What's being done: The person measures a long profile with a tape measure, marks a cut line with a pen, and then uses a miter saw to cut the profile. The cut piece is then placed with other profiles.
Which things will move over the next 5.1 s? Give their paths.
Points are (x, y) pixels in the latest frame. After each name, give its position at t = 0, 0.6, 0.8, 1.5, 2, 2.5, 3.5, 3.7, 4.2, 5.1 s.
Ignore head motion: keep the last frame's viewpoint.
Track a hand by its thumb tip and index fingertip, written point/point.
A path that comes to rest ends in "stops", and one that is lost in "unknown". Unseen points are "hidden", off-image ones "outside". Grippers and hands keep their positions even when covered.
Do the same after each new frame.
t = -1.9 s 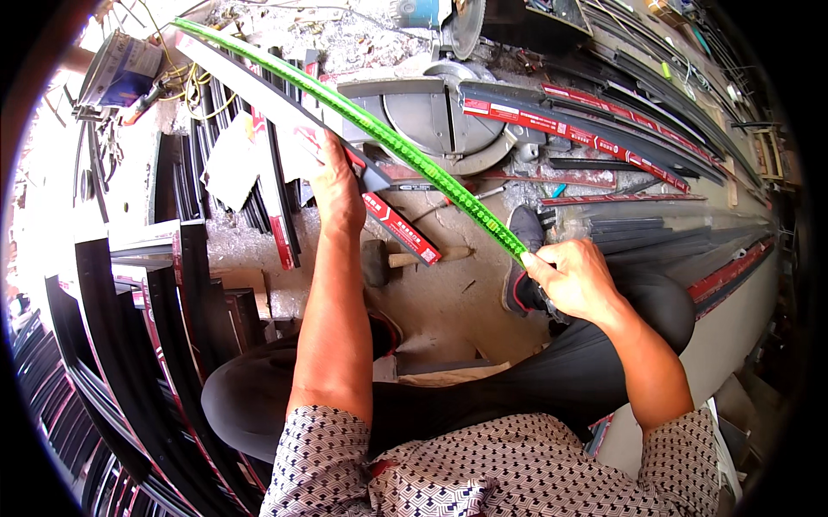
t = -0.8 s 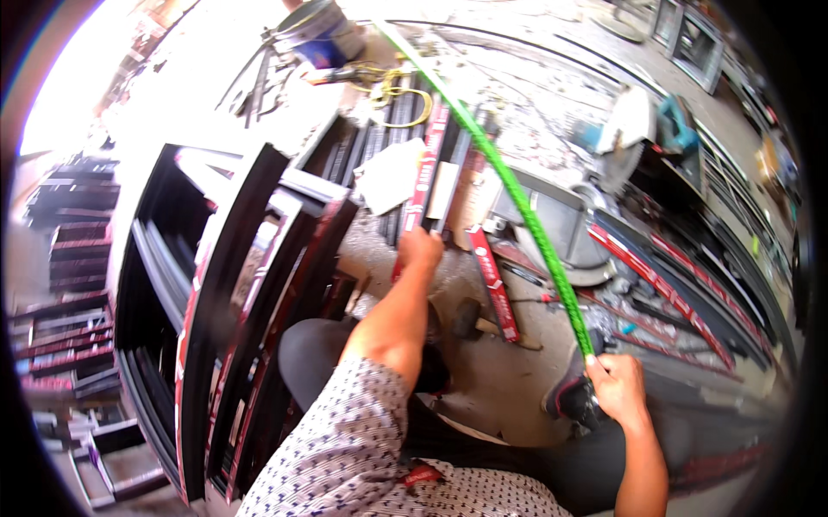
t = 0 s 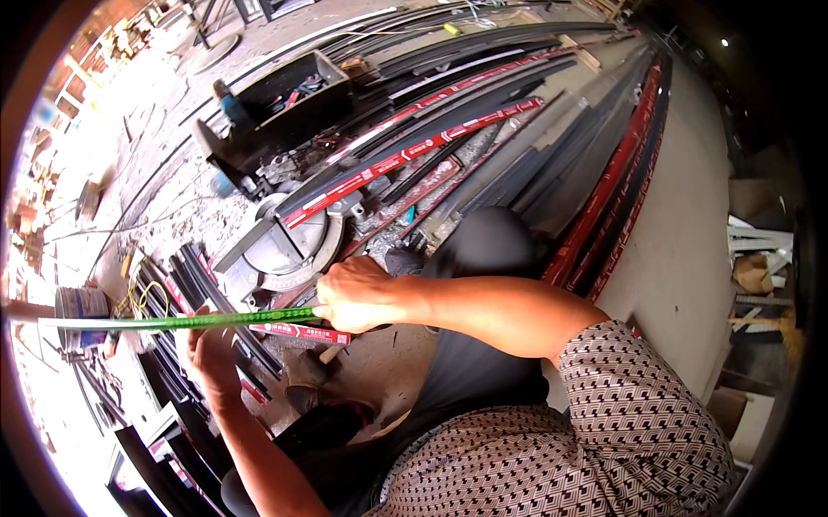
green tape measure with black case: (194, 322) (175, 324) (180, 318) (214, 334) (224, 324) (222, 327) (231, 304) (228, 303) (229, 301) (240, 299)
long grey profile with red film: (408, 149) (408, 149) (408, 149) (398, 161) (406, 165) (375, 196) (331, 247) (332, 249) (323, 253) (331, 263)
left hand: (211, 327)/(209, 310) (264, 319)/(270, 319) (301, 325)/(301, 325) (320, 235)/(308, 214) (310, 224)/(306, 212) (257, 291)/(250, 274) (248, 333)/(236, 312) (256, 315)/(252, 307) (232, 333)/(227, 324) (265, 314)/(256, 300)
right hand: (321, 311)/(347, 308) (300, 304)/(326, 301) (322, 295)/(347, 296) (345, 302)/(366, 299) (343, 310)/(363, 306) (339, 310)/(359, 305) (343, 288)/(366, 285) (340, 289)/(364, 285) (349, 287)/(372, 287) (360, 290)/(383, 290)

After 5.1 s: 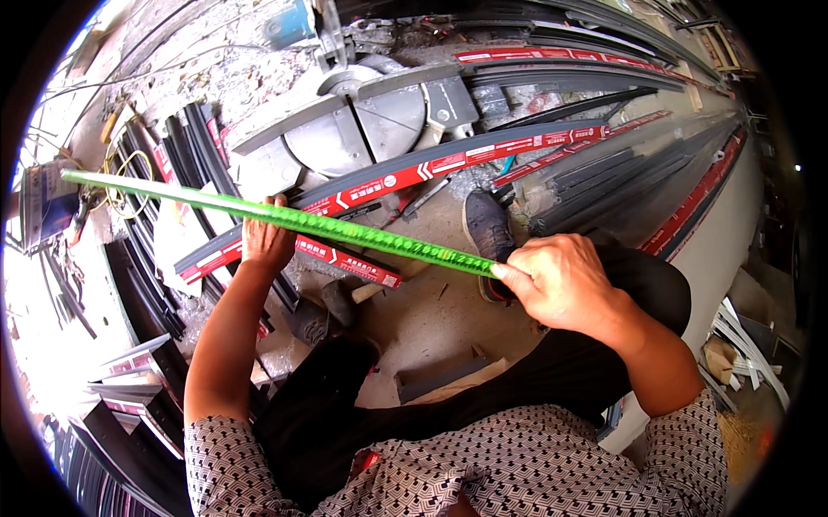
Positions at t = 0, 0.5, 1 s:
green tape measure with black case: (291, 218) (308, 205) (373, 253)
long grey profile with red film: (395, 176) (384, 175) (358, 192)
left hand: (292, 222)/(284, 200) (288, 229)/(273, 198) (346, 249)/(341, 227)
right hand: (504, 271)/(525, 279) (504, 262)/(529, 273) (488, 267)/(508, 272)

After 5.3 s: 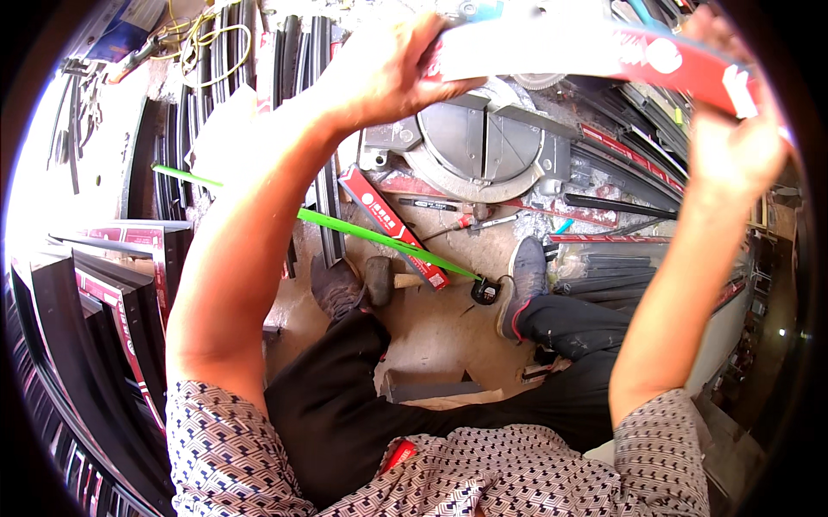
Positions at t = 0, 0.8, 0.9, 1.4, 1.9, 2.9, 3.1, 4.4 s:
green tape measure with black case: (323, 221) (323, 221) (323, 221) (323, 221) (330, 240) (325, 221) (331, 216) (410, 146)
long grey profile with red film: (556, 49) (426, 158) (426, 156) (435, 151) (417, 148) (382, 143) (390, 142) (411, 147)
left hand: (471, 88)/(447, 36) (337, 174)/(327, 146) (330, 173)/(318, 146) (299, 165)/(297, 140) (302, 157)/(300, 132) (352, 162)/(347, 124) (373, 171)/(369, 137) (393, 156)/(393, 138)
right hand: (732, 76)/(713, 56) (498, 154)/(488, 160) (492, 153)/(478, 161) (473, 166)/(465, 174) (474, 300)/(481, 273) (516, 276)/(502, 254) (529, 267)/(512, 254) (590, 176)/(591, 176)

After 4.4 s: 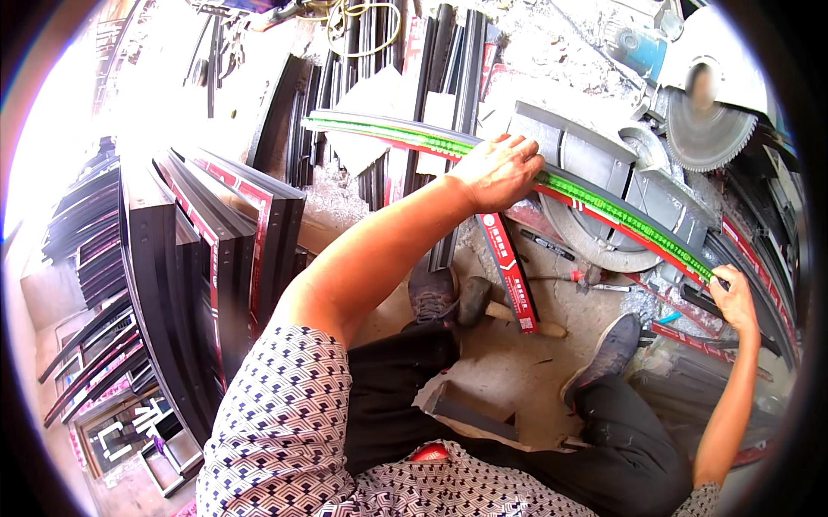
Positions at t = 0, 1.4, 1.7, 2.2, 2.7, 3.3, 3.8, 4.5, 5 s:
green tape measure with black case: (550, 181) (554, 186) (551, 186) (549, 188) (550, 189) (521, 177) (518, 181) (532, 182) (518, 175)
long grey profile with red film: (550, 182) (580, 198) (576, 198) (574, 199) (567, 195) (533, 179) (542, 188) (563, 195) (593, 201)
left hand: (529, 186)/(535, 166) (470, 163)/(482, 136) (456, 156)/(474, 135) (455, 156)/(471, 136) (463, 157)/(470, 145) (473, 158)/(478, 145) (443, 150)/(451, 139) (440, 156)/(466, 119) (575, 237)/(604, 209)
right hand: (715, 281)/(715, 281) (699, 276)/(700, 273) (698, 275)/(701, 275) (697, 276)/(700, 275) (696, 277)/(701, 277) (702, 278)/(706, 276) (686, 272)/(691, 271) (682, 267)/(686, 266) (682, 267)/(684, 266)

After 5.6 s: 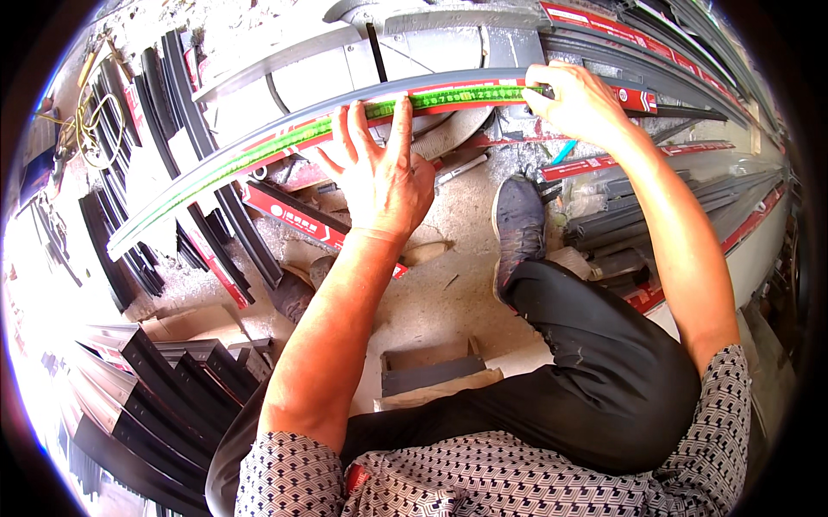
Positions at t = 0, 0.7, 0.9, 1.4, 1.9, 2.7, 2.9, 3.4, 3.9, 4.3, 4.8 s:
white marker pen: (464, 167) (464, 167) (464, 167) (464, 167) hidden hidden hidden (472, 187) (468, 114) (455, 131) (495, 74)
left hand: (414, 159)/(406, 98) (415, 159)/(407, 98) (414, 160)/(407, 97) (414, 159)/(408, 95) (415, 158)/(408, 94) (416, 162)/(408, 95) (416, 161)/(410, 95) (415, 161)/(409, 94) (429, 158)/(408, 95) (434, 154)/(409, 98) (431, 161)/(409, 95)
right hand: (532, 96)/(535, 89) (531, 94)/(540, 87) (528, 99)/(538, 76) (536, 107)/(542, 60) (468, 237)/(470, 229) (440, 171)/(448, 184) (438, 171)/(448, 181) (441, 207)/(446, 221) (433, 144)/(446, 143) (422, 155)/(435, 155) (445, 85)/(451, 73)

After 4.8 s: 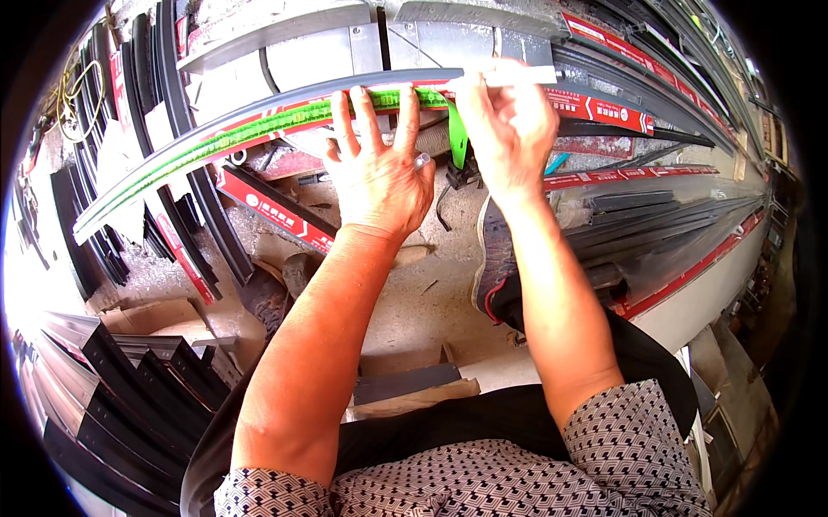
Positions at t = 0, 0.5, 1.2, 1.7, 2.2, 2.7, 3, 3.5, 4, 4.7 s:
white marker pen: (507, 78) (452, 48) stops
right hand: (460, 80)/(467, 69) (420, 63)/(422, 56) (418, 64)/(419, 59) stops

